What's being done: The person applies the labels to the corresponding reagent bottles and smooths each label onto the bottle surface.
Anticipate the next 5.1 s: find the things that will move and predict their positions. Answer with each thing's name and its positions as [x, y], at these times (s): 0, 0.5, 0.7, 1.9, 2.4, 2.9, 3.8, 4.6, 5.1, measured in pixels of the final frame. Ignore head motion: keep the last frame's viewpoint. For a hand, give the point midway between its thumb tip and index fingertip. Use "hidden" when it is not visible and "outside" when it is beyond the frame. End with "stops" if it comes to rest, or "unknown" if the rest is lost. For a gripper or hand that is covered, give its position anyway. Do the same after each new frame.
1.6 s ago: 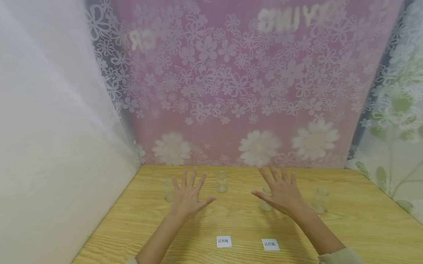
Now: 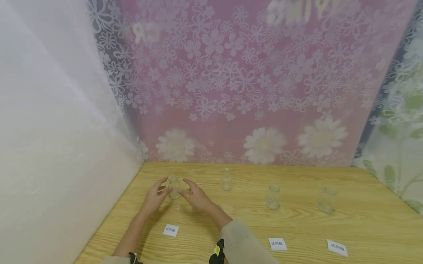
small clear glass bottle: [174, 188] [174, 189] [175, 190] [175, 202] [176, 206] stops
left hand: [175, 181] [176, 184] [177, 186] [177, 197] [178, 202] [174, 203] [176, 228] stops
right hand: [187, 184] [183, 187] [184, 188] [186, 199] [185, 204] [187, 208] [180, 229] [182, 228] [182, 226]

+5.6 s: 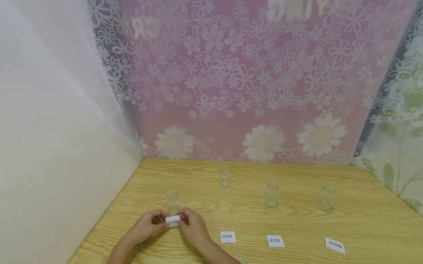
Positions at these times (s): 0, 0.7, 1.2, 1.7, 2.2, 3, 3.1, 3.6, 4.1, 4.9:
left hand: [175, 221] [174, 219] [175, 219] [175, 219] [175, 220] [171, 217] [170, 216] [165, 212] [159, 210] [162, 218]

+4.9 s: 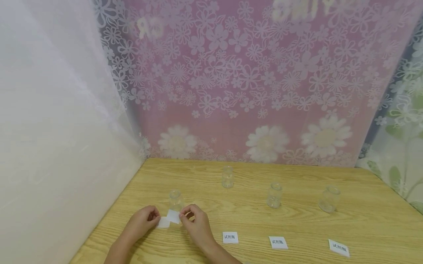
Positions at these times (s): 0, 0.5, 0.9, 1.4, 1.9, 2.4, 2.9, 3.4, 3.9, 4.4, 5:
left hand: [165, 217] [166, 215] [166, 213] [179, 213] [181, 215] [181, 212] [180, 210] [178, 209] [175, 209] stops

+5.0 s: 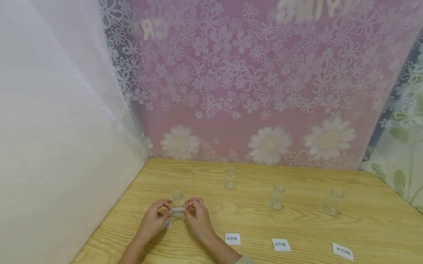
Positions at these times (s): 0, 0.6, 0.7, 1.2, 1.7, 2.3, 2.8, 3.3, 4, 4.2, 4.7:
left hand: [177, 211] [178, 209] [178, 209] [178, 209] [177, 205] stops

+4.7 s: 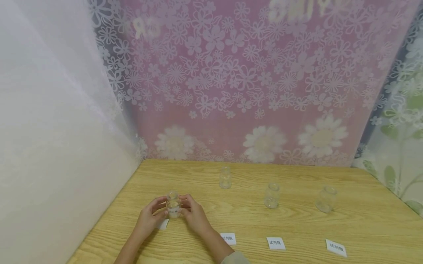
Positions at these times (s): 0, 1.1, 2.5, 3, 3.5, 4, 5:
small clear glass bottle: [225, 178] [225, 178] [225, 178] [226, 179] [224, 186] [222, 192] [218, 202]
left hand: [173, 204] [173, 202] [223, 173] [227, 174] [226, 181] [224, 188] [220, 197]
right hand: [183, 204] [183, 201] [237, 174] [234, 176] [233, 182] [231, 188] [227, 197]

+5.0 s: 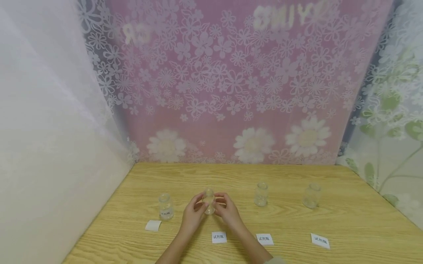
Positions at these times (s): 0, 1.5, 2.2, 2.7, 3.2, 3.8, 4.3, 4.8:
white label with printed characters: [219, 238] [219, 238] [216, 238] [206, 236] [206, 236] [206, 234] [209, 230] [210, 231]
left hand: [211, 197] [216, 226] [217, 237] [208, 235] [208, 235] [208, 232] [207, 225] [208, 229]
right hand: [217, 197] [226, 221] [224, 236] [214, 235] [214, 235] [214, 232] [217, 224] [216, 223]

